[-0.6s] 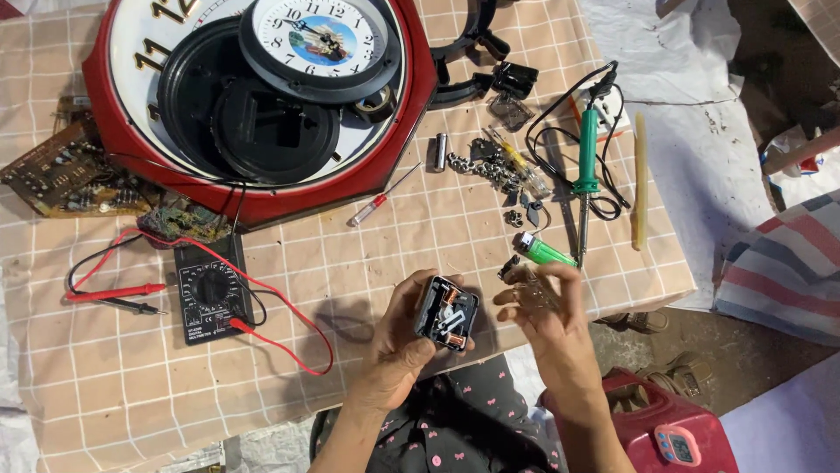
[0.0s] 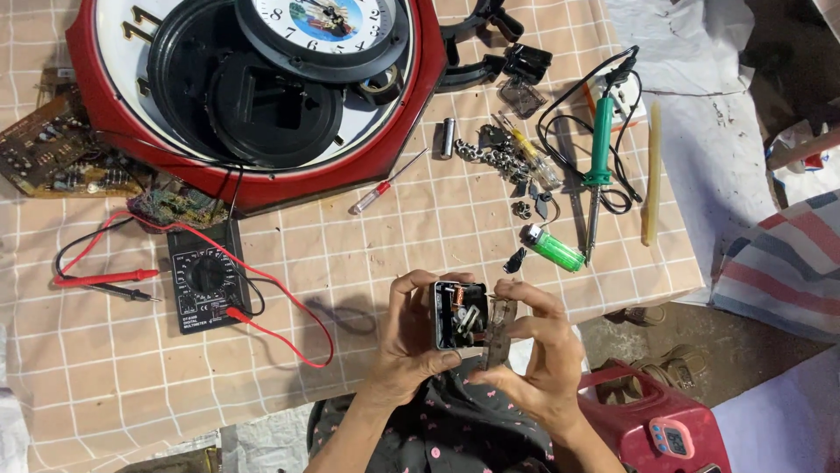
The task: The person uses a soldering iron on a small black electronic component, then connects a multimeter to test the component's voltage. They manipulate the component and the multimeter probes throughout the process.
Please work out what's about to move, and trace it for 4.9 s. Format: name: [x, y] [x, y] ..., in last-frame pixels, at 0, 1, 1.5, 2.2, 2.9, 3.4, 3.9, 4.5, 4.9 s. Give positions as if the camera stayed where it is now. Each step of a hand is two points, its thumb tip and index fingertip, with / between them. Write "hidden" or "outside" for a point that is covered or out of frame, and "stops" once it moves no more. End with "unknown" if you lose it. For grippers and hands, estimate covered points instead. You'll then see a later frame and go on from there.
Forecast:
black clock movement housing: [459, 315] [469, 329] [468, 328] [464, 329] [458, 354] [450, 362] [439, 366] [456, 364] [447, 329]
translucent smoky plastic cover: [499, 332] [487, 331] [486, 330] [480, 332] [472, 361] [464, 370] [455, 374] [470, 367] [461, 333]
left hand: [457, 357]/[437, 282] [465, 372]/[445, 294] [465, 372]/[444, 292] [463, 370]/[443, 294] [452, 401]/[413, 320] [438, 395]/[403, 316] [403, 346]/[411, 320] [457, 406]/[443, 324] [445, 370]/[426, 282]
right hand: [475, 382]/[510, 328] [486, 373]/[494, 325] [486, 374]/[493, 320] [480, 371]/[487, 323] [493, 394]/[493, 342] [501, 401]/[499, 342] [502, 402]/[497, 342] [472, 409]/[476, 338] [464, 383]/[463, 305]

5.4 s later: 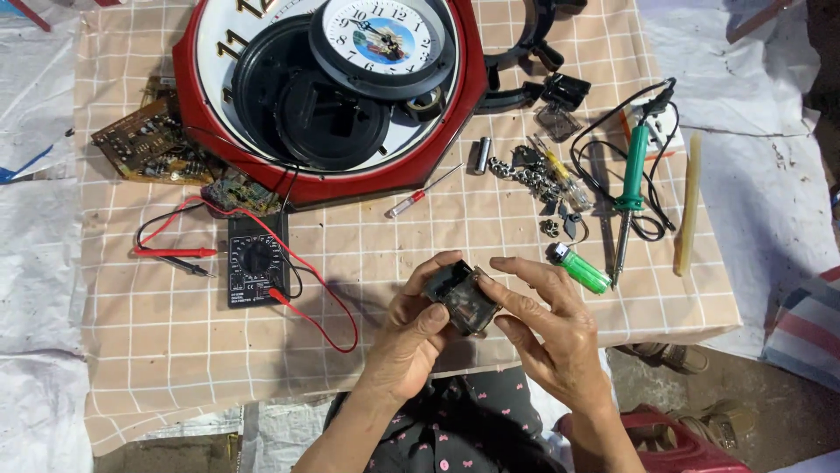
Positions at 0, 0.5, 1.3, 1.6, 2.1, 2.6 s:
black clock movement housing: [462, 298] [482, 316] [483, 319] [478, 317] [483, 327] [491, 335]
translucent smoky plastic cover: [470, 305] [491, 324] [493, 324] [489, 322] [495, 330] [504, 343]
left hand: [444, 311]/[457, 259] [457, 330]/[474, 267] [463, 337]/[480, 270] [460, 333]/[478, 270] [476, 344]/[487, 280] [481, 353]/[497, 286]
right hand: [500, 313]/[484, 280] [520, 332]/[499, 291] [523, 332]/[500, 301] [516, 333]/[496, 302] [516, 325]/[497, 315] [532, 341]/[499, 329]

